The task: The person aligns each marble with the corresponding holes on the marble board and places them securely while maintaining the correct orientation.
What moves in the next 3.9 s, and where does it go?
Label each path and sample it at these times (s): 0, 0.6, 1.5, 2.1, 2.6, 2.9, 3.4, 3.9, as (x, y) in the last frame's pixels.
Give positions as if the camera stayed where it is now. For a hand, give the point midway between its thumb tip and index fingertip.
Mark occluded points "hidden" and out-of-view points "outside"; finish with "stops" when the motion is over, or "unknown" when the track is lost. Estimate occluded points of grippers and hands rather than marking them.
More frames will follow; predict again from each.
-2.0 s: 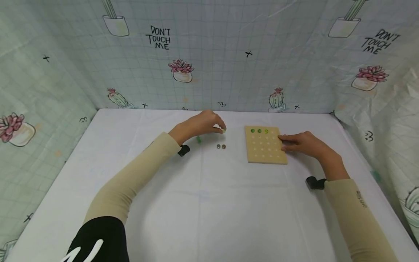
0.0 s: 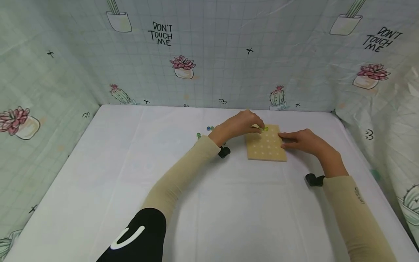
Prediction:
yellow-green glass marble: (263, 130) (269, 128) hidden hidden (273, 128) stops
left hand: (261, 132) (269, 129) (274, 129) (275, 129) (274, 129) (267, 126) (234, 126) (201, 129)

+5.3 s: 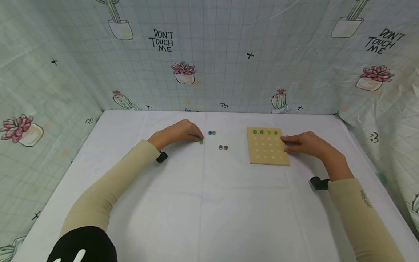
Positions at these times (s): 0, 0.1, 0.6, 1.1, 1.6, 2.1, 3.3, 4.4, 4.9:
green glass marble: (200, 139) (200, 139) (201, 139) (203, 134) (203, 134) (206, 133) (223, 134) (240, 132) (245, 133)
left hand: (199, 140) (199, 140) (200, 140) (201, 135) (200, 135) (203, 134) (221, 134) (239, 134) (244, 134)

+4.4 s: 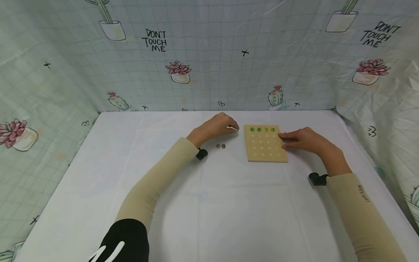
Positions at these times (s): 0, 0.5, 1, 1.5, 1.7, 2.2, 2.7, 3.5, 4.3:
green glass marble: (237, 130) (242, 131) (251, 133) stops
left hand: (236, 132) (241, 133) (251, 134) (252, 135) (253, 135) (253, 136) (238, 130) (203, 132) (195, 142)

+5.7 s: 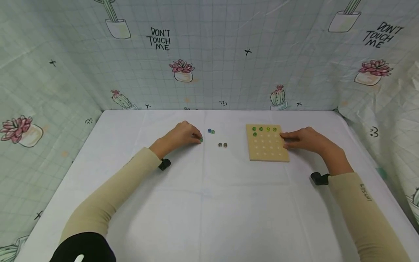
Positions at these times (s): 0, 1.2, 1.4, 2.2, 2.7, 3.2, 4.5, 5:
green glass marble: (201, 140) (207, 139) (209, 139) (211, 137) (215, 137) (219, 137) (239, 134) (247, 132)
left hand: (199, 142) (205, 140) (207, 140) (210, 139) (213, 139) (217, 139) (239, 135) (246, 133)

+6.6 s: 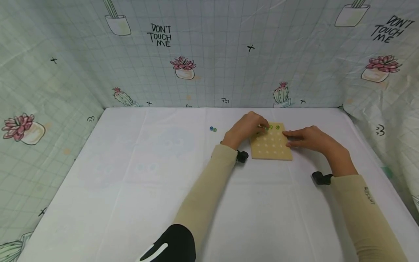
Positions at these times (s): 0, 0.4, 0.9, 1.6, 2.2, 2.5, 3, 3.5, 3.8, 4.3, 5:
pale green glass marble: (215, 130) (215, 130) (215, 130) (215, 130) (215, 130) (215, 130) (215, 130) (216, 127) (217, 124) (218, 124) (224, 123)
left hand: (266, 131) (264, 132) (266, 132) (238, 124) (216, 129) (215, 131) (215, 131) (216, 129) (216, 126) (217, 124) (222, 124)

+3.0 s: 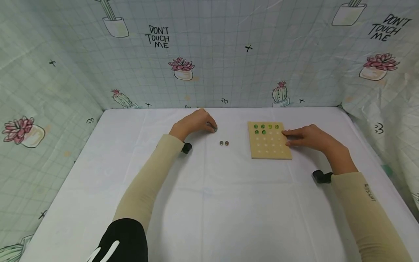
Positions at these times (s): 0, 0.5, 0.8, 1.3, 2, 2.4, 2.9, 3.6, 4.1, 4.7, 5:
pale green glass marble: (214, 130) (215, 127) (216, 125) (217, 124) (222, 123) (227, 124) (235, 126) (246, 128) (254, 131) (264, 135) (267, 136)
left hand: (214, 132) (215, 129) (215, 126) (216, 125) (221, 124) (226, 126) (234, 127) (245, 130) (253, 134) (263, 138) (265, 138)

